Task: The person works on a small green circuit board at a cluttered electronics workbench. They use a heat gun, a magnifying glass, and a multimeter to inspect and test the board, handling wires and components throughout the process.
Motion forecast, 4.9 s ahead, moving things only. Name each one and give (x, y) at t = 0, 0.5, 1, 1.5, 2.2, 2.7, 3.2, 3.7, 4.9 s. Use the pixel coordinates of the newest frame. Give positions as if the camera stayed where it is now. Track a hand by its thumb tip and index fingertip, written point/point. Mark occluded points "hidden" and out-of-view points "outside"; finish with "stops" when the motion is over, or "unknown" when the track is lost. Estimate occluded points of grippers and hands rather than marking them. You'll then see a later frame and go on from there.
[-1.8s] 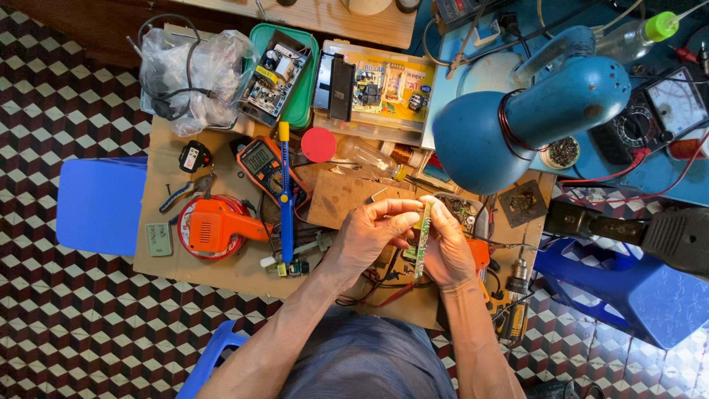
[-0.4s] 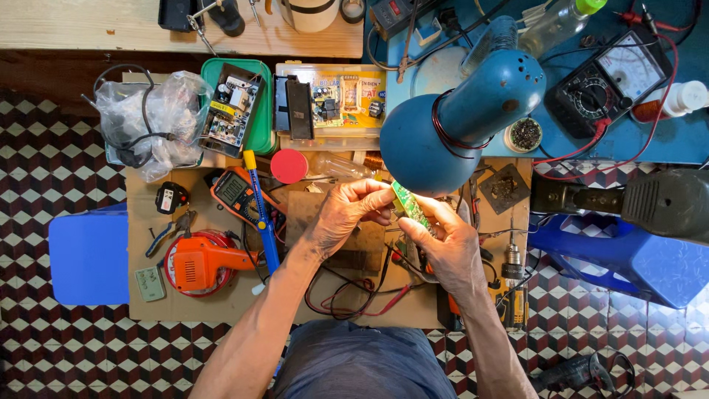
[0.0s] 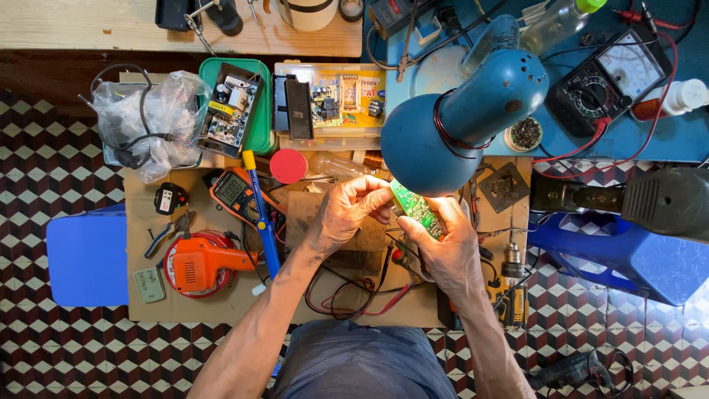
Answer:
small green circuit board: (417, 209) (414, 206) (415, 209) (410, 210) (402, 211) (397, 212) (403, 211) (415, 216) (406, 221)
left hand: (386, 192)/(394, 193) (392, 193)/(399, 193) (388, 197)/(398, 193) (380, 198)/(389, 197) (377, 202)/(383, 197) (379, 206)/(381, 201) (388, 196)/(398, 196) (402, 203)/(408, 204) (387, 203)/(397, 206)
right hand: (403, 221)/(416, 201) (412, 221)/(412, 198) (405, 223)/(411, 197) (396, 228)/(408, 194) (389, 228)/(400, 198) (391, 233)/(397, 206) (411, 220)/(397, 206) (422, 227)/(405, 212) (409, 230)/(405, 207)

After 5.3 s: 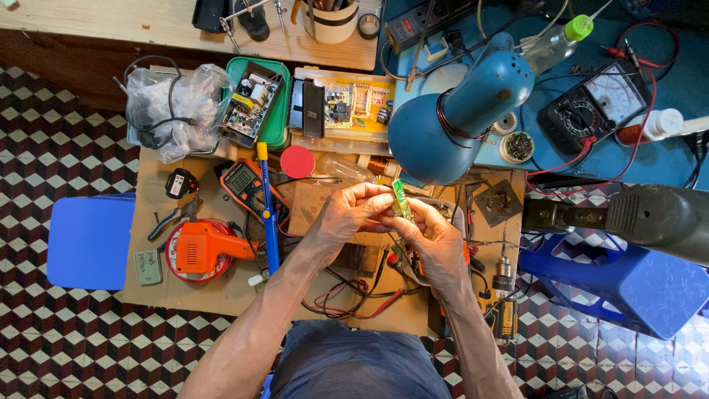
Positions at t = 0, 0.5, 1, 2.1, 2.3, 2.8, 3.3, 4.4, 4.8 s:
small green circuit board: (402, 206) (411, 207) (415, 203) (410, 193) stops
left hand: (385, 196)/(393, 196) (385, 195)/(395, 192) (389, 189)/(402, 186) (386, 186)/(397, 184) (385, 182)/(397, 185) (386, 183)/(395, 184) (386, 185)/(395, 183) (389, 181)/(396, 185) (384, 175)/(394, 178)
right hand: (398, 220)/(400, 199) (394, 222)/(415, 193) (400, 216)/(429, 184) (400, 204)/(406, 188) stops

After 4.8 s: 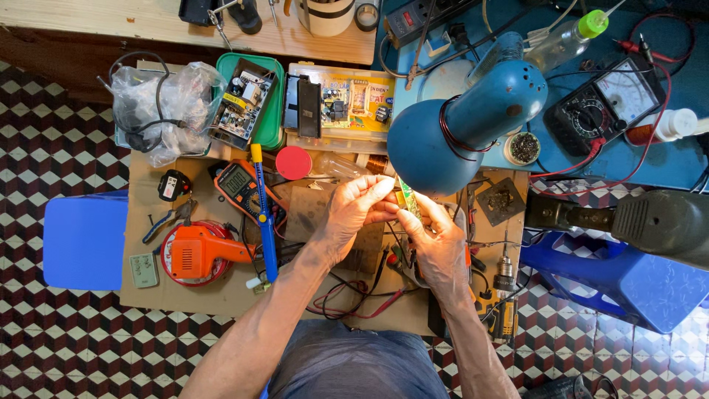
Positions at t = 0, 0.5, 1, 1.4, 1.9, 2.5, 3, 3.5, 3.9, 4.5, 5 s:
small green circuit board: (408, 202) (410, 205) (411, 206) (401, 204) (398, 203) (397, 204) (369, 213) (367, 215) (366, 215) (362, 218) (326, 206)
orange soldering gun: (466, 257) (466, 257) (466, 257) (466, 257) (466, 257) (466, 257) (466, 257) (466, 257) (466, 257) (466, 257) (444, 260)
left hand: (386, 182)/(396, 183) (385, 191)/(397, 190) (383, 193)/(398, 194) (371, 192)/(387, 189) (369, 192)/(383, 188) (372, 192)/(383, 190) (340, 205)/(353, 203) (339, 207)/(352, 204) (339, 204)/(349, 202) (338, 206)/(349, 199) (296, 198)/(307, 188)
right hand: (401, 214)/(409, 193) (398, 215)/(410, 191) (396, 218)/(414, 186) (385, 219)/(410, 183) (388, 214)/(400, 188) (388, 217)/(398, 192) (353, 230)/(378, 195) (352, 232)/(377, 197) (350, 232)/(373, 203) (346, 228)/(366, 203) (449, 276)/(475, 271)

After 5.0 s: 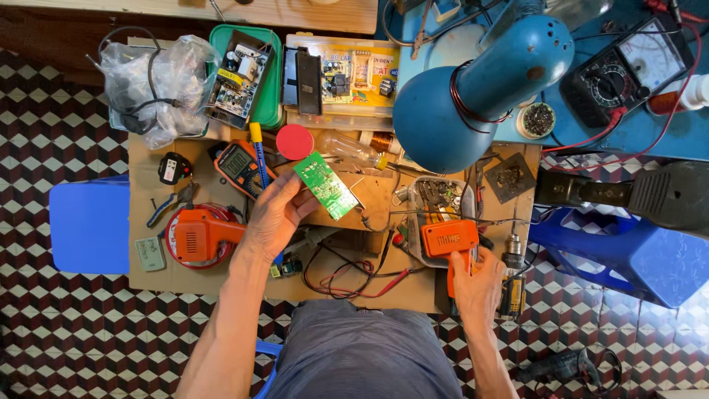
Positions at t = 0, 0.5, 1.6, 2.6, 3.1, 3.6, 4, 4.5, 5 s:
small green circuit board: (326, 185) (337, 206) (332, 196) stops
orange soldering gun: (450, 238) (451, 242) (567, 249) (582, 187) (428, 253) (391, 239) (389, 233) (390, 230) (393, 228)
left hand: (295, 178)/(306, 167) (317, 188)/(327, 185) (309, 176)/(318, 176) (307, 176)/(315, 170) (318, 178)/(328, 173) stops
right hand: (453, 253)/(479, 248) (449, 264)/(476, 250) (518, 236)/(519, 238) (531, 182)/(549, 177) (395, 254)/(401, 244) (362, 245)/(368, 240) (359, 242)/(364, 235) stops

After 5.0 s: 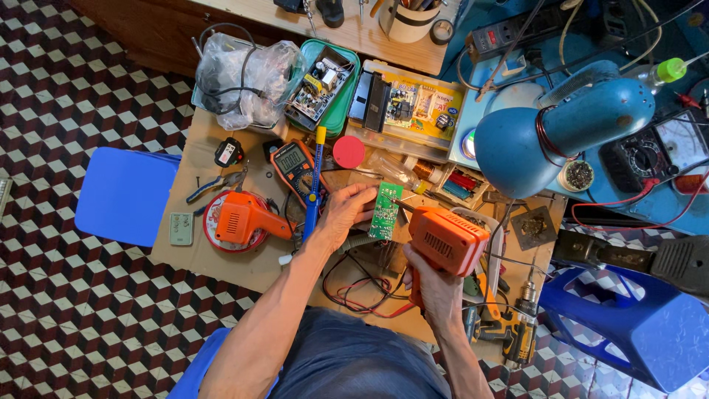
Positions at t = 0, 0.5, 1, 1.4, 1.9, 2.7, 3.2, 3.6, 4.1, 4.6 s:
orange soldering gun: (448, 241) (448, 240) (497, 306) (494, 276) (515, 275) stops
tiny electronic component: hidden hidden (363, 173) (407, 194) (475, 226) (482, 195) (477, 196) (477, 194) stops
left hand: (373, 190)/(379, 190) (370, 188)/(374, 187) (357, 177)/(354, 177) (399, 212)/(402, 210) (467, 222)/(462, 216) (476, 201)/(477, 193) (468, 197)/(471, 195) (468, 193)/(472, 192) (470, 192)/(474, 189) (473, 185)/(476, 187)
right hand: (408, 249)/(410, 247) (409, 249)/(412, 247) (487, 316)/(519, 318) (485, 296)/(516, 296) (494, 227)/(486, 217) (487, 198)/(479, 197) stops

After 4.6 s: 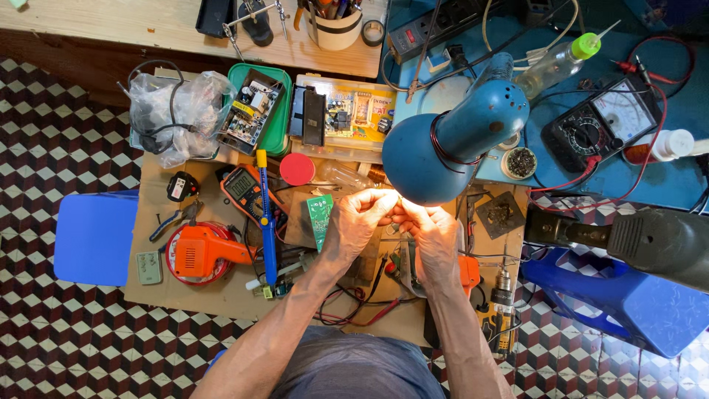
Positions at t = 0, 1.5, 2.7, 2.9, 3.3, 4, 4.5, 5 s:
tiny electronic component: (399, 197) (398, 193) (394, 192) (394, 191) (394, 191) (430, 219) hidden hidden
left hand: (390, 196)/(399, 196) (387, 192)/(398, 194) (383, 193)/(396, 194) (382, 193)/(397, 191) (383, 193)/(398, 191) (416, 216)/(422, 221) (440, 232)/(440, 220) (418, 264)/(421, 251)
right hand: (410, 201)/(402, 203) (408, 198)/(398, 197) (400, 199)/(395, 195) (399, 198)/(396, 195) (399, 199)/(396, 196) (438, 234)/(443, 222) (506, 184)/(502, 179) (509, 155)/(505, 152)

